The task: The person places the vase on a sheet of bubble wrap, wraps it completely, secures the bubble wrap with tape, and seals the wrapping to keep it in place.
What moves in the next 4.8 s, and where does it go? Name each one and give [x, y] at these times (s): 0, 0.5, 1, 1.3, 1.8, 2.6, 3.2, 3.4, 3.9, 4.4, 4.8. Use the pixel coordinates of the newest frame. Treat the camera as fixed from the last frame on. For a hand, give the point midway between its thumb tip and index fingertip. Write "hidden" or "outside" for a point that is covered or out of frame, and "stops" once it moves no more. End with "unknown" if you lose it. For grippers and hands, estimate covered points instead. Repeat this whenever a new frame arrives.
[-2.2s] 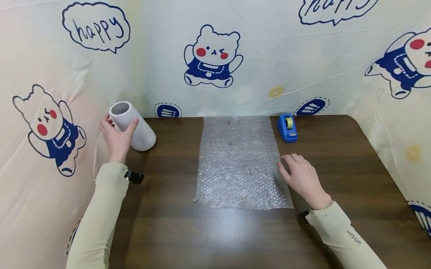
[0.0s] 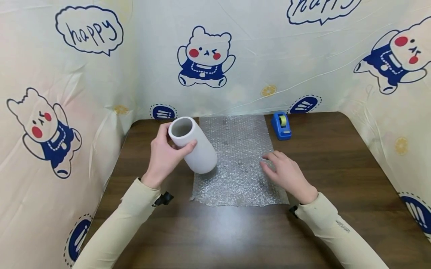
white ceramic vase: [194, 146] [219, 156] [231, 161] [232, 163] [236, 166] [238, 177] [237, 182] stops
left hand: [180, 133] [206, 143] [216, 149] [216, 149] [213, 149] [218, 175] [217, 181] [218, 181] [211, 206] [209, 202] [211, 194]
right hand: [256, 162] [237, 164] [234, 169] [235, 169] [242, 175] [248, 179] stops

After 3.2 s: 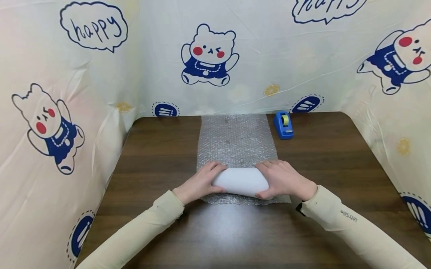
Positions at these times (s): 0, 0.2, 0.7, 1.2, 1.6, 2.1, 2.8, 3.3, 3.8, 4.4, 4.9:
left hand: [220, 180] [220, 180] [213, 204] [212, 200] [214, 193] [214, 189] [215, 186] [217, 184] [227, 215] [229, 182] [230, 176]
right hand: [250, 181] [250, 181] [250, 181] [250, 180] [250, 180] [241, 184] [245, 174] [245, 177] stops

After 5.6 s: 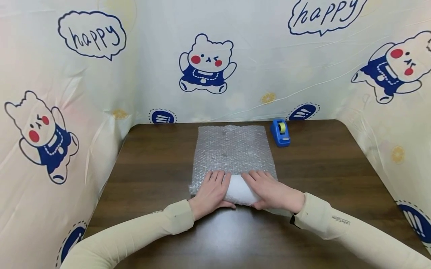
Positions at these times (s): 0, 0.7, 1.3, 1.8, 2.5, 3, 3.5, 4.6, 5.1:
white ceramic vase: [242, 189] [244, 188] [244, 185] [244, 184] [244, 187] [243, 188] [243, 186] [241, 183] [241, 180]
left hand: [226, 191] [227, 190] [227, 187] [228, 184] [226, 188] [228, 178] [227, 182] stops
right hand: [240, 191] [241, 187] [232, 195] [235, 186] [237, 188] [237, 192] [238, 188] [238, 185] [238, 177]

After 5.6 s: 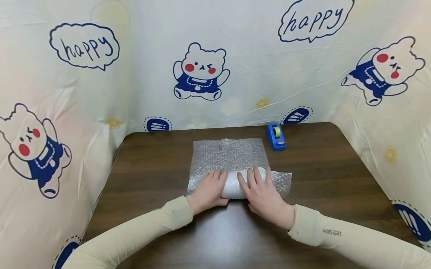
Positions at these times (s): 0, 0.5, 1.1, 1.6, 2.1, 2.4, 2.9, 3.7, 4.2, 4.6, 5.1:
left hand: [221, 187] [222, 188] [221, 193] [222, 192] [222, 191] [219, 188] [218, 187] [217, 193] stops
right hand: [237, 188] [237, 180] [239, 193] [239, 191] [239, 192] [238, 190] [238, 189] [238, 188] [238, 187] stops

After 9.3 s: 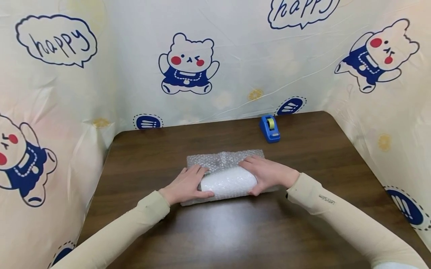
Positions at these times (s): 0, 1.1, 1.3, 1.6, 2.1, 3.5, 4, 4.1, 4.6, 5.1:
right hand: [238, 179] [237, 175] [237, 174] [237, 175] [232, 182] [232, 178] [227, 173] [226, 172] [228, 179] [230, 177]

